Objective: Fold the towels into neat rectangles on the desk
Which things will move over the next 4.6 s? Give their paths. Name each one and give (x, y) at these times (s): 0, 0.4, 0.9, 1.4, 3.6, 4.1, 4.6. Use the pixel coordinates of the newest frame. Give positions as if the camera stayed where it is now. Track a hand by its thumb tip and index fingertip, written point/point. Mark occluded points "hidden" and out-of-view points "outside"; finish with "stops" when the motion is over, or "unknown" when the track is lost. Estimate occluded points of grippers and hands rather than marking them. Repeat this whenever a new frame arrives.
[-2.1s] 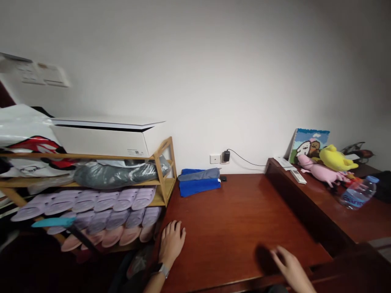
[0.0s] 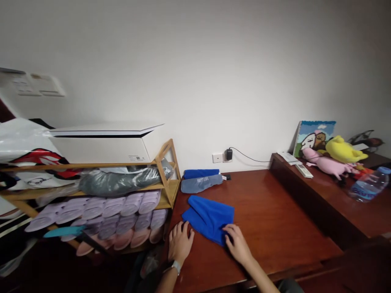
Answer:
blue towel with white tag: (209, 217) (212, 219) (216, 226) (215, 242) (241, 210) (239, 229) (241, 243)
left hand: (189, 229)/(188, 222) (190, 228)/(190, 221) (213, 239)/(215, 230) (235, 240)/(240, 242) (180, 230)/(185, 229) (177, 267)/(185, 260) (172, 273)/(181, 265)
right hand: (223, 237)/(217, 230) (232, 232)/(231, 232) (232, 241)/(232, 246) (234, 247)/(233, 242) (304, 218)/(298, 219) (307, 243)/(301, 240) (308, 249)/(303, 244)

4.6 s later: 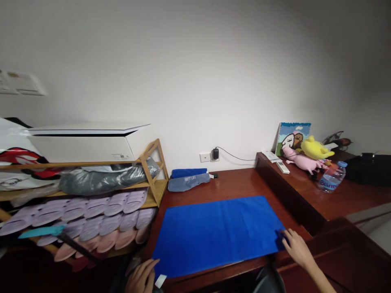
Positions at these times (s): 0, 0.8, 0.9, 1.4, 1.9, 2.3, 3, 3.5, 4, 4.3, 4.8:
left hand: (153, 267)/(162, 259) (185, 217)/(187, 208) (185, 214)/(186, 206) (179, 217)/(177, 208) (177, 217)/(174, 208) (177, 216)/(174, 208) (177, 214)/(173, 206) (180, 243)/(180, 229) (177, 245)/(176, 230) (174, 242)/(175, 228) (177, 220)/(176, 210)
right hand: (281, 236)/(277, 233) (203, 215)/(204, 205) (196, 215)/(197, 205) (257, 201)/(261, 195) (250, 199)/(255, 193) (202, 216)/(204, 205) (255, 199)/(259, 194) (184, 237)/(187, 222) (272, 224)/(274, 216) (263, 218)/(265, 210) (215, 211)/(216, 202)

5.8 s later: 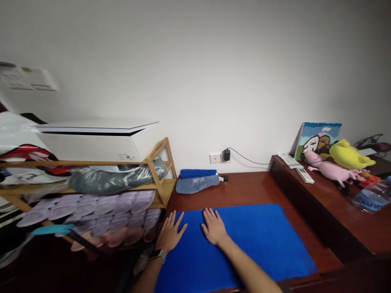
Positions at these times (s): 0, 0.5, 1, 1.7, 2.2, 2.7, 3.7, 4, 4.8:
blue towel with white tag: (234, 243) (234, 243) (234, 243) (234, 243) (234, 243) (228, 246) (209, 252) (206, 254) (193, 250)
left hand: (185, 225)/(182, 213) (185, 225)/(182, 213) (185, 219)/(184, 210) (183, 223)/(182, 212) (195, 221)/(196, 211) (287, 283)/(292, 281) (242, 266)/(236, 265) (242, 266)/(237, 268) unknown
right hand: (203, 223)/(203, 210) (274, 212)/(274, 205) (259, 208)/(259, 199) (268, 211)/(270, 203) (294, 227)/(292, 226) (312, 260)/(313, 259) (228, 210)/(231, 207) (232, 203)/(232, 204) (172, 217)/(170, 214)

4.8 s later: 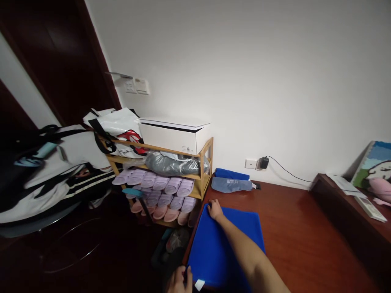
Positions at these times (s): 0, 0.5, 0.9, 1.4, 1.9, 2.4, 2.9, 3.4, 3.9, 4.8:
blue towel with white tag: (228, 243) (231, 249) (255, 236) (292, 255) outside (260, 247) (254, 245) stops
right hand: (209, 207)/(207, 204) (219, 203)/(217, 202) (288, 198)/(282, 192) (336, 219)/(328, 210) (380, 261)/(366, 246) (284, 203)/(283, 203) (261, 253)/(266, 239) (258, 244)/(260, 229) (273, 246)/(279, 236) (273, 228)/(274, 218)

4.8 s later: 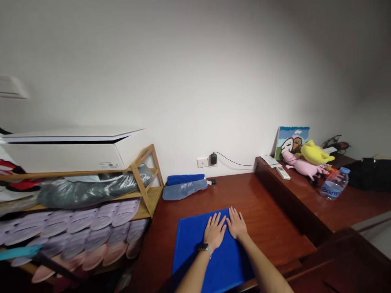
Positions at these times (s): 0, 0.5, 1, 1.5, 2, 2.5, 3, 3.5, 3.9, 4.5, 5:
left hand: (223, 225)/(224, 215) (189, 226)/(187, 216) (220, 224)/(220, 214) (190, 224)/(188, 214) (223, 222)/(224, 212) (187, 227)/(184, 217) (210, 221)/(211, 212) (193, 224)/(190, 214) (191, 225)/(188, 215) (205, 221)/(202, 212) (187, 225)/(183, 216)

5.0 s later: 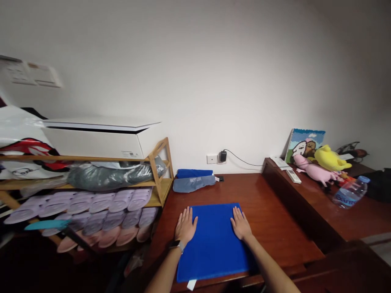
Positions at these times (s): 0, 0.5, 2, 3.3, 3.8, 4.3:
left hand: (195, 217)/(191, 207) (228, 227)/(227, 216) (193, 248)/(190, 232) (191, 262)/(188, 242) (233, 253)/(234, 234) (195, 264)/(191, 248)
right hand: (231, 217)/(233, 207) (231, 217)/(232, 208) (235, 231)/(237, 220) (239, 250)/(240, 234) stops

